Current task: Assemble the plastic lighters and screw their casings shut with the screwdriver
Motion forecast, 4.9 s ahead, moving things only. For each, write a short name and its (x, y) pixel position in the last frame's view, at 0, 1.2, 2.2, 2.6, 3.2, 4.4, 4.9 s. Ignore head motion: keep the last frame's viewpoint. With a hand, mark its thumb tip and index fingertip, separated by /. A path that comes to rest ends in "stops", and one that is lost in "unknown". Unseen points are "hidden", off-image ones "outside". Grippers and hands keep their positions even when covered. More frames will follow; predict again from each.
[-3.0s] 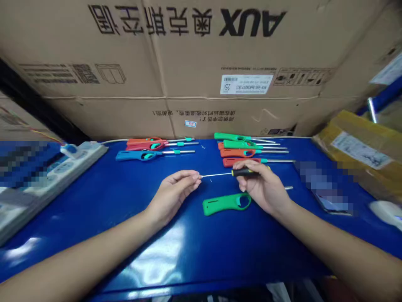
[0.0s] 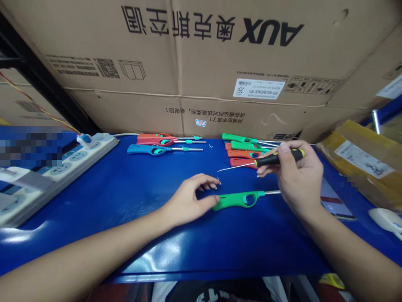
black and yellow screwdriver: (264, 161) (252, 184) (241, 186) (243, 184) (245, 186) stops
tiny silver screw: (219, 171) (222, 203) hidden hidden hidden hidden hidden
left hand: (219, 197)/(222, 186) (225, 216)/(230, 199) stops
right hand: (279, 144)/(281, 148) (245, 183)/(254, 168) (242, 192)/(237, 161) (251, 181)/(236, 160) (250, 187)/(237, 168) (245, 188)/(236, 165) (241, 187)/(237, 169)

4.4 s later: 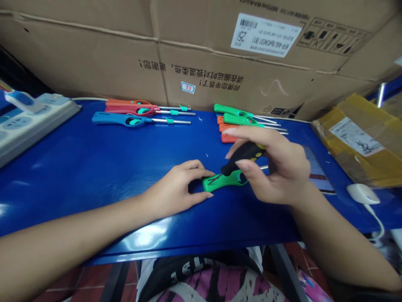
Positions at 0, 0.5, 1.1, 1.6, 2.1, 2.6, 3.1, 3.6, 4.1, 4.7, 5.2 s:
black and yellow screwdriver: (236, 161) (239, 162) (236, 163) (236, 166) (235, 170) (230, 171) (236, 173) (235, 170) (233, 164) (235, 170) (228, 174)
green plastic lighter: (232, 179) (232, 179) (231, 180) (232, 181) (232, 181) (229, 180) (218, 182) (226, 182) (231, 180) (222, 183) (227, 184)
right hand: (236, 164)/(226, 134) (230, 163)/(227, 140) (229, 166)/(222, 144) (234, 171)/(223, 145) (250, 177)/(220, 149) (232, 178)/(213, 149) (219, 181)/(217, 159) (227, 183)/(217, 153) (238, 171)/(219, 142) (225, 177)/(220, 154) (215, 188)/(212, 160)

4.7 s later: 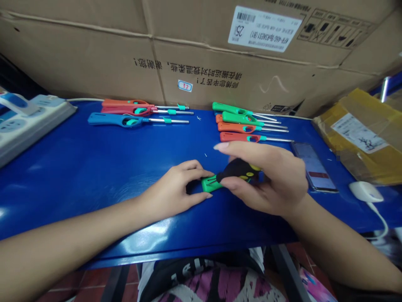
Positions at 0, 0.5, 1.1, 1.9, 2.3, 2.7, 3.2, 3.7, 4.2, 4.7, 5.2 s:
black and yellow screwdriver: (232, 171) (226, 176) (278, 155) (257, 138) (249, 147) (249, 147) (248, 147) (256, 147) (325, 109) (261, 147) (239, 150)
green plastic lighter: (221, 183) (226, 184) (237, 175) (243, 149) stops
green plastic lighter: (244, 119) (244, 119) (244, 119) (244, 119) (244, 119) (274, 83) (277, 85) (260, 117) (226, 188) (245, 191) (238, 186)
left hand: (210, 193)/(215, 180) (209, 192)/(215, 183) (215, 186)/(214, 175) (230, 151)/(222, 140) (230, 120)/(232, 117) (223, 113)/(225, 115) (231, 115)/(226, 119) (209, 136)/(206, 144) (190, 187)/(190, 185) (214, 204)/(217, 180) (211, 205)/(217, 183)
right hand: (223, 179)/(217, 155) (212, 190)/(209, 161) (266, 171)/(288, 131) (255, 143)/(249, 133) (247, 153)/(244, 147) (248, 152)/(244, 147) (248, 152)/(243, 147) (250, 152)/(250, 148) (309, 107)/(302, 104) (244, 154)/(237, 133) (237, 154)/(235, 145)

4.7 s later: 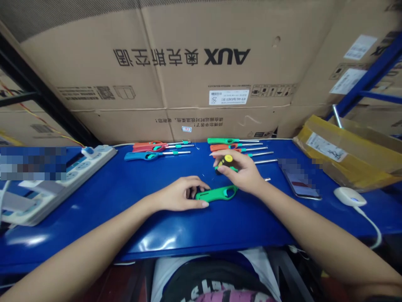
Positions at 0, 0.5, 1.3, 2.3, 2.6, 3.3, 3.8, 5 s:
black and yellow screwdriver: (225, 162) (218, 166) (230, 162) (226, 166) (225, 167) (222, 170) (216, 174) (202, 176)
tiny silver screw: (203, 174) (203, 175) (206, 189) (206, 193) (207, 194) (206, 195) (203, 198) hidden
left hand: (207, 207)/(210, 191) (205, 210)/(211, 194) (207, 193)/(205, 183) (205, 192)/(206, 194) (205, 193)/(206, 194) (204, 194)/(207, 195) (210, 208)/(211, 189) (209, 211)/(212, 197)
right hand: (216, 167)/(210, 156) (217, 169)/(215, 163) (241, 144)/(235, 152) (236, 149)/(231, 156) (235, 152)/(230, 157) (231, 164)/(225, 162) (220, 172)/(215, 167) (201, 184)/(188, 155)

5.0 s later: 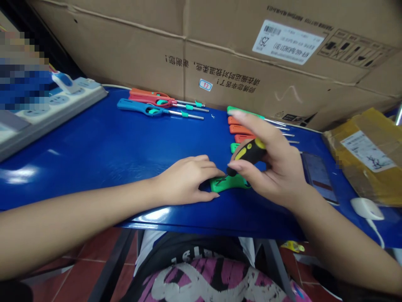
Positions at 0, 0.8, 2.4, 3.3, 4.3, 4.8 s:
black and yellow screwdriver: (242, 158) (256, 170) (255, 166) (256, 169) (253, 167) (253, 164)
right hand: (231, 166)/(233, 117) (247, 167)/(248, 149) (262, 174)/(243, 143) (253, 181)/(243, 150) (246, 177)/(240, 150) (252, 174)/(242, 145)

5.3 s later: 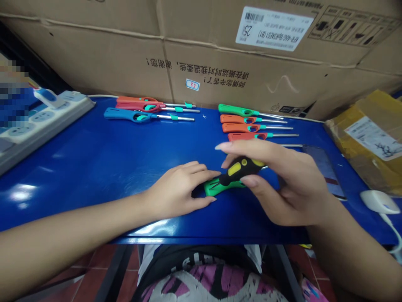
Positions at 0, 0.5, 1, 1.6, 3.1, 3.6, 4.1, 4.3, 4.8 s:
black and yellow screwdriver: (236, 170) (244, 170) (243, 175) (237, 179) (236, 174) (334, 113) (283, 126) (267, 145) (262, 146)
green plastic lighter: (232, 183) (232, 182) (231, 183) (225, 186) (236, 182) (236, 174) (253, 130) (249, 122) (244, 120)
left hand: (213, 197)/(218, 182) (214, 196)/(219, 180) (215, 196)/(220, 179) (215, 195)/(217, 185) (216, 195)/(216, 187) (214, 185)/(214, 179) (236, 138)/(231, 135) (236, 127)/(236, 122) (231, 123)/(230, 117)
right hand: (239, 179)/(219, 153) (233, 169)/(229, 159) (240, 178)/(225, 161) (233, 189)/(214, 162) (218, 187)/(216, 157) (338, 90)/(336, 70) (279, 130)/(274, 126) (268, 149)/(261, 140) (260, 149)/(254, 145)

